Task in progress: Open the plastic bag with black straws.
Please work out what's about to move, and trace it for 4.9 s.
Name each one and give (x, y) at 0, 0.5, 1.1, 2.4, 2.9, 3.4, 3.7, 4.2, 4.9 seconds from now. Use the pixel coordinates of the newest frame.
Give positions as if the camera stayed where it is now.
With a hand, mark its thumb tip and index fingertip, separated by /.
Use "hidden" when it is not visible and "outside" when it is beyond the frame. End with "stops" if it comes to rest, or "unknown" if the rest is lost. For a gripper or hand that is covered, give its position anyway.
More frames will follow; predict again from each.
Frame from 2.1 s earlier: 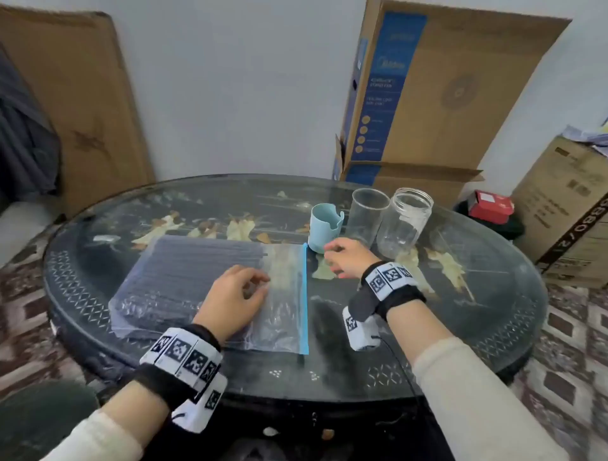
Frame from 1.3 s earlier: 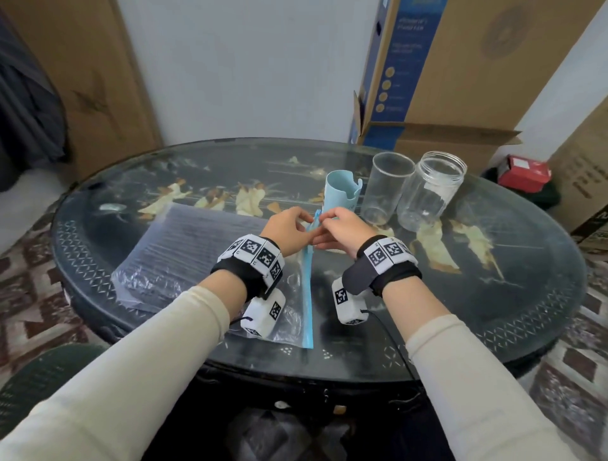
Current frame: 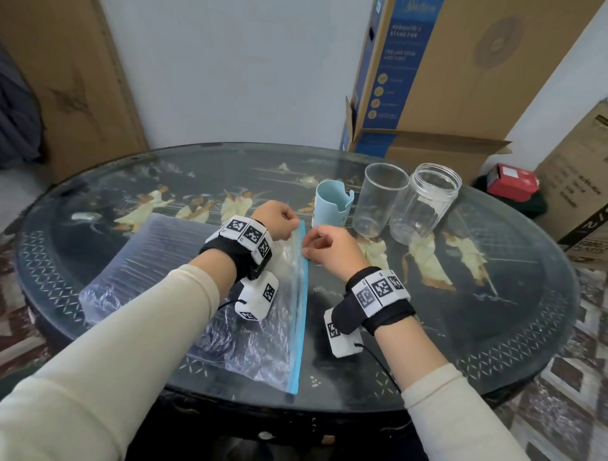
clear zip bag of black straws: (190, 276) (194, 287) (181, 284) (187, 285) (215, 237) (254, 234) (248, 251) (248, 253) (256, 265)
left hand: (294, 219)/(295, 224) (305, 260)/(304, 256) (287, 242)/(292, 239) (234, 249)/(256, 239) (195, 137)/(220, 116) (207, 165)/(223, 148) (201, 177)/(218, 182) (211, 184)/(210, 189) (212, 209)/(222, 212)
right hand: (304, 255)/(303, 249) (306, 275)/(302, 268) (302, 325)/(299, 318) (283, 281)/(273, 262) (296, 166)/(262, 129) (317, 186)/(279, 161) (307, 200)/(279, 191) (274, 215)/(265, 188) (291, 212)/(282, 216)

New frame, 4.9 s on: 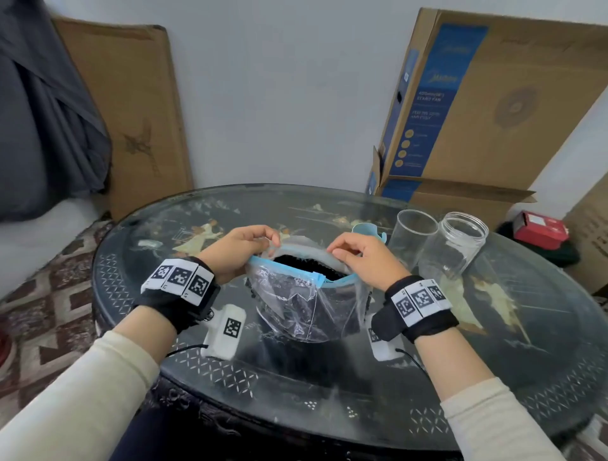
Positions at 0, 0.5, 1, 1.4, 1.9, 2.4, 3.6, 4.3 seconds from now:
clear zip bag of black straws: (307, 295) (300, 286) (289, 274) (286, 273) (288, 286) (288, 288) (300, 291) (293, 283)
left hand: (270, 244)/(281, 248) (263, 247)/(272, 228) (253, 242)/(252, 245) (259, 249)/(259, 225) (269, 254)/(251, 230) (265, 299)/(254, 281) (290, 320)/(274, 297) (286, 314)/(271, 283)
right hand: (335, 250)/(327, 253) (341, 306)/(329, 250) (327, 269)/(338, 274) (323, 276)/(321, 256) (314, 276)/(312, 265) (321, 274)/(318, 267) (358, 248)/(359, 252) (340, 241)/(340, 243)

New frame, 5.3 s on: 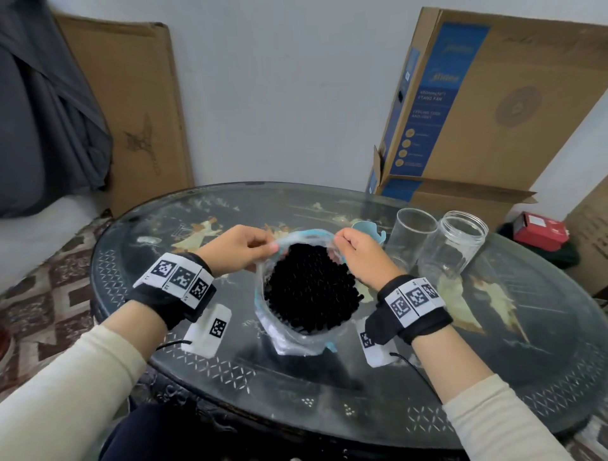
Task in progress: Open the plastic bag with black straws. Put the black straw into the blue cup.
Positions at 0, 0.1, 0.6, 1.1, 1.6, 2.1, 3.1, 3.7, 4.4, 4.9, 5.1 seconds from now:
clear zip bag of black straws: (306, 295) (305, 298) (298, 306) (295, 308) (286, 307) (299, 286) (304, 298) (305, 285) (254, 253) (265, 258) (266, 257)
left hand: (278, 245)/(270, 261) (277, 246)/(268, 263) (276, 245)/(282, 250) (270, 252)/(278, 252) (245, 273)/(267, 258) (259, 265)/(263, 253) (293, 261)/(286, 231) (308, 243)/(309, 224) (291, 228)/(294, 210) (303, 253)/(305, 233) (305, 254)/(306, 234)
right hand: (336, 236)/(335, 250) (333, 241)/(331, 253) (311, 252)/(318, 257) (316, 250)/(322, 264) (329, 277)/(322, 271) (336, 278)/(336, 245) (291, 255)/(299, 211) (338, 245)/(336, 210) (301, 244)/(312, 222) (359, 242)/(396, 243) (350, 235)/(388, 233)

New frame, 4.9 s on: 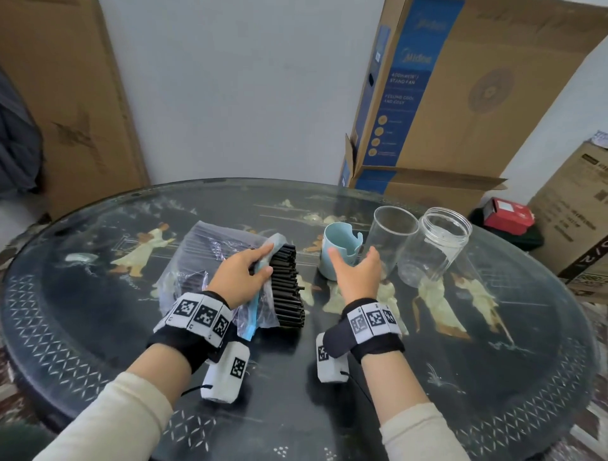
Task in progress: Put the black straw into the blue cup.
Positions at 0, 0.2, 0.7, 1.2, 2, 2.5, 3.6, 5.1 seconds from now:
clear zip bag of black straws: (223, 276) (225, 274) (224, 278) (217, 290) (214, 291) (214, 291) (213, 293) (228, 290)
light blue cup: (340, 249) (339, 248) (365, 285) (378, 298) (389, 299) stops
bunch of black straws: hidden hidden hidden hidden (285, 279) (297, 280) (301, 276) (395, 300)
left hand: (269, 266)/(271, 241) (271, 267)/(272, 243) (271, 271)/(269, 245) (266, 284)/(264, 255) (259, 278)/(260, 248) (260, 276)/(260, 247) (261, 275)/(261, 248) (413, 303)/(417, 287)
right hand: (333, 249)/(374, 246) (323, 240)/(365, 235) (352, 277)/(385, 265) (371, 281)/(408, 262) (302, 269)/(299, 259) (306, 275)/(304, 266) (320, 273)/(314, 269) (412, 264)/(395, 227)

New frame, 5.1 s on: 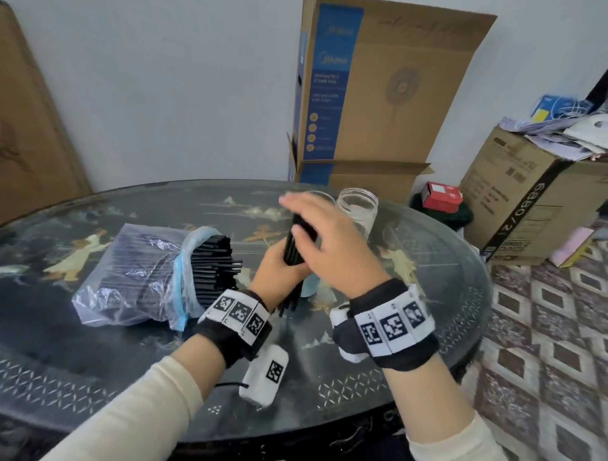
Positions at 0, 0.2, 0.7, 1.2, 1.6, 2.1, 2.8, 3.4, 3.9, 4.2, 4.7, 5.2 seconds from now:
clear zip bag of black straws: (157, 276) (157, 276) (157, 276) (157, 276) (157, 276) (157, 276) (157, 276) (141, 276) (145, 276) (146, 276) (147, 277) (140, 272)
light blue cup: (310, 284) hidden hidden hidden (307, 265) (296, 278) (296, 276) (286, 269) stops
bunch of black straws: (295, 261) (287, 275) (273, 284) (303, 264) (342, 189) (296, 236) (296, 233) (290, 234) stops
bunch of black straws: hidden hidden hidden hidden hidden hidden hidden (211, 266) (219, 259) (227, 266) (226, 269) (235, 268)
left hand: (317, 264)/(316, 249) (298, 282)/(306, 270) (293, 292)/(293, 287) (322, 298)/(322, 273) (329, 266)/(290, 222) (307, 277)/(292, 246) (295, 286)/(279, 246) (193, 256)/(191, 237) (185, 254)/(193, 241) (185, 256)/(191, 243) (186, 258)/(190, 245) (231, 273)/(229, 245)
right hand: (296, 226)/(280, 198) (275, 260)/(267, 232) (251, 265)/(260, 211) (279, 265)/(283, 266) (323, 183)/(328, 187) (280, 244)/(291, 240) (302, 225)/(325, 212) (197, 272)/(201, 258) (219, 262)/(218, 251) (240, 261)/(234, 258) (231, 268)/(227, 260) (244, 262)/(238, 257)

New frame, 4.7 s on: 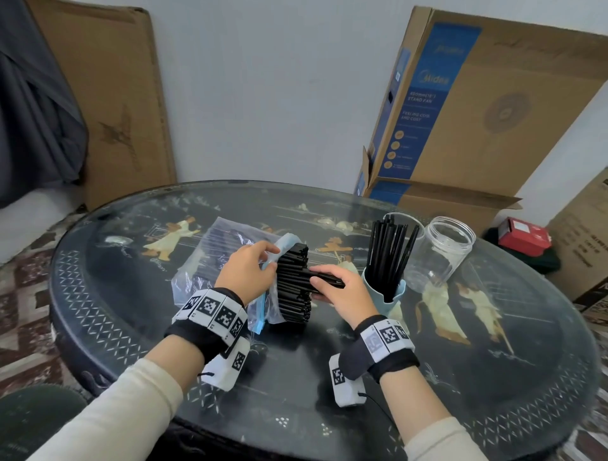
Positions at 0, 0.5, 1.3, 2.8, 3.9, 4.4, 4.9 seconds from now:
light blue cup: (386, 295) (386, 295) (386, 295) hidden (377, 306) stops
bunch of black straws: (308, 279) (318, 281) (370, 246) (378, 325) (413, 251) (394, 259) (392, 262)
left hand: (274, 261)/(278, 250) (318, 286)/(316, 256) (376, 261)/(381, 248) (402, 365)/(402, 357) (395, 306)/(376, 259) stops
right hand: (313, 280)/(309, 270) (328, 276)/(322, 270) (374, 248)/(381, 212) (373, 337)/(381, 279) (405, 239)/(416, 238) (390, 247)/(414, 218) (410, 235)/(409, 200)

